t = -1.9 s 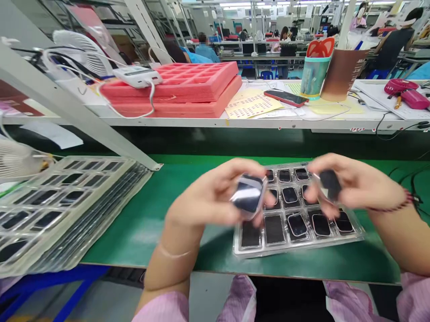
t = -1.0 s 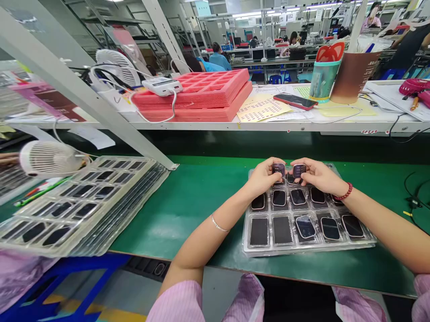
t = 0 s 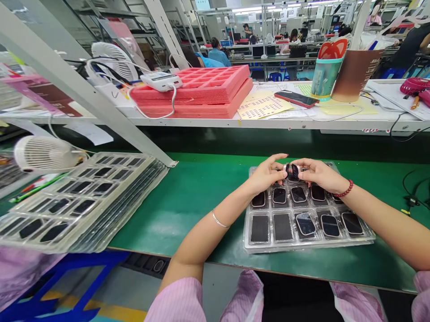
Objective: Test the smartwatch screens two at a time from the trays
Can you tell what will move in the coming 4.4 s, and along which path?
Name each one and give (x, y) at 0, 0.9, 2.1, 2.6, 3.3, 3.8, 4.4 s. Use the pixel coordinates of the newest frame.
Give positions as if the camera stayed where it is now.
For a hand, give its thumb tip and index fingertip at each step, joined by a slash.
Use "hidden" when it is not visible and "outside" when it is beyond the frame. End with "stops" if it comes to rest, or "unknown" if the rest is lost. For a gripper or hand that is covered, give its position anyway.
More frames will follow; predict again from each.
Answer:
smartwatch with black screen: (288, 170) (284, 168) (285, 170) (285, 170) (286, 171) (281, 170) (262, 216)
smartwatch with black screen: (294, 171) (298, 166) (297, 168) (297, 170) (296, 170) (299, 170) (288, 216)
left hand: (291, 174)/(288, 156) (287, 173)/(288, 161) (289, 170)/(287, 160) (290, 171)/(288, 162) (290, 171)/(287, 163) (284, 176)/(287, 162) (271, 210)/(271, 209)
right hand: (295, 176)/(289, 166) (298, 171)/(292, 160) (298, 171)/(292, 162) (297, 172)/(291, 165) (297, 173)/(291, 164) (298, 178)/(291, 166) (283, 214)/(281, 215)

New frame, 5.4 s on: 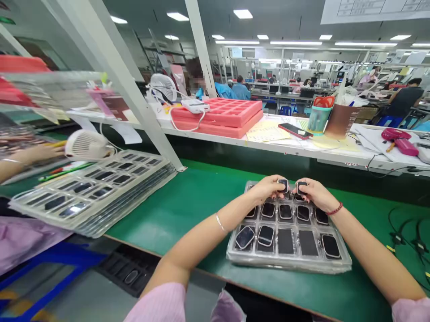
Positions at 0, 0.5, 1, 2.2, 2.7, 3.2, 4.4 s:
right hand: (297, 184)/(297, 183) (302, 189)/(294, 180) (297, 190)/(292, 181) (294, 192)/(291, 187) (293, 192)/(291, 187) (296, 196)/(291, 184) (296, 189)/(291, 186)

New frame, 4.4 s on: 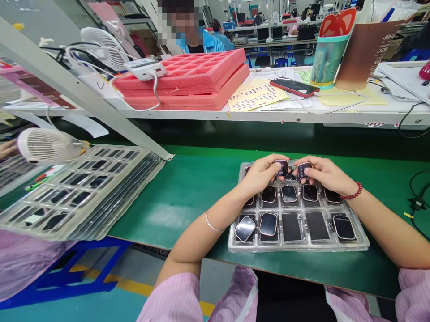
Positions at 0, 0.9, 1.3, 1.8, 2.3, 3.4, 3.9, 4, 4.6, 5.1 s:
left hand: (285, 165)/(289, 160) (285, 170)/(288, 164) (285, 171)/(288, 165) (284, 171)/(288, 163) (284, 172)/(286, 162) (283, 175)/(287, 159) stops
right hand: (300, 170)/(294, 166) (300, 174)/(293, 168) (299, 174)/(293, 169) (299, 174)/(293, 167) (301, 177)/(291, 166) stops

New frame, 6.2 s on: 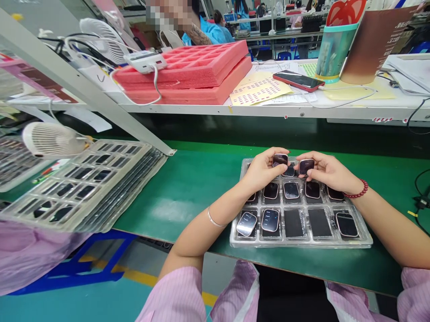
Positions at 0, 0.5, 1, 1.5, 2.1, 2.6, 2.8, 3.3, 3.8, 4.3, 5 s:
left hand: (288, 168)/(289, 155) (293, 161)/(288, 163) (288, 155)/(290, 159) (288, 162)/(291, 158) (288, 170)/(289, 157) (284, 170)/(290, 150) (285, 170)/(290, 149) (289, 170)/(292, 155) (287, 162)/(292, 152) (288, 169)/(292, 155) (287, 173)/(289, 150)
right hand: (303, 174)/(296, 161) (303, 169)/(295, 165) (302, 169)/(301, 167) (303, 171)/(300, 162) (304, 175)/(299, 164) (305, 174)/(296, 163) (304, 177)/(297, 167) (303, 176)/(301, 173) (303, 174)/(301, 169) (311, 176)/(297, 162) (304, 175)/(298, 151)

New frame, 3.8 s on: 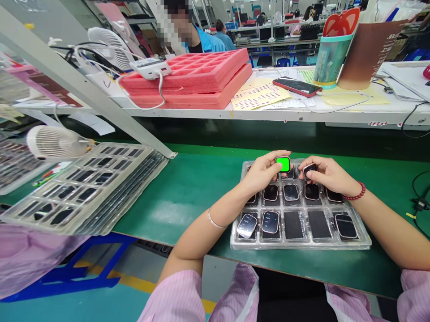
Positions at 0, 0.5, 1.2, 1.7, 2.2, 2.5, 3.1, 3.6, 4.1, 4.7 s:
smartwatch with black screen: (283, 165) (282, 165) (281, 163) (275, 150) (284, 161) (285, 164) stops
smartwatch with black screen: (310, 172) (306, 168) (305, 165) (316, 152) (308, 161) (309, 166) (309, 167) stops
left hand: (286, 164)/(291, 154) (287, 171)/(291, 158) (286, 175)/(288, 152) (268, 140)/(287, 151) (289, 173)/(289, 151) (288, 172)/(292, 157) (288, 172)/(293, 158) (288, 173)/(293, 159) (290, 168)/(290, 161) (287, 171)/(292, 159)
right hand: (303, 176)/(300, 171) (310, 178)/(297, 164) (304, 177)/(297, 154) (323, 143)/(303, 157) (305, 174)/(301, 155) (303, 176)/(301, 164) (304, 177)/(301, 167) stops

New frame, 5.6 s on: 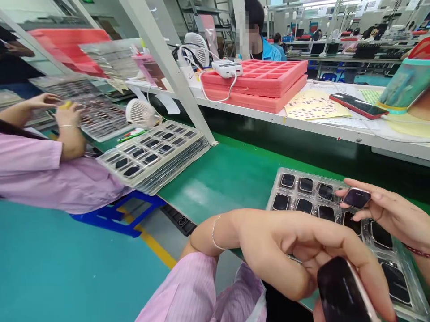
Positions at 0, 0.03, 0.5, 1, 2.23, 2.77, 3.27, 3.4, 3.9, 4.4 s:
smartwatch with black screen: (344, 293) (343, 294) (326, 172) (325, 179) (332, 198) (326, 187) (323, 186) (322, 186) (327, 184) (330, 193)
smartwatch with black screen: (357, 198) (357, 199) hidden (383, 211) (404, 216) (353, 194) (352, 196) (351, 197) (351, 194) hidden
left hand: (311, 310)/outside (311, 310)/outside (329, 181)/(333, 161) (332, 190)/(336, 174) (340, 223)/(344, 189) (332, 195)/(334, 184) (326, 196)/(330, 183) (327, 197)/(331, 179) (333, 191)/(331, 169) (332, 201)/(335, 177)

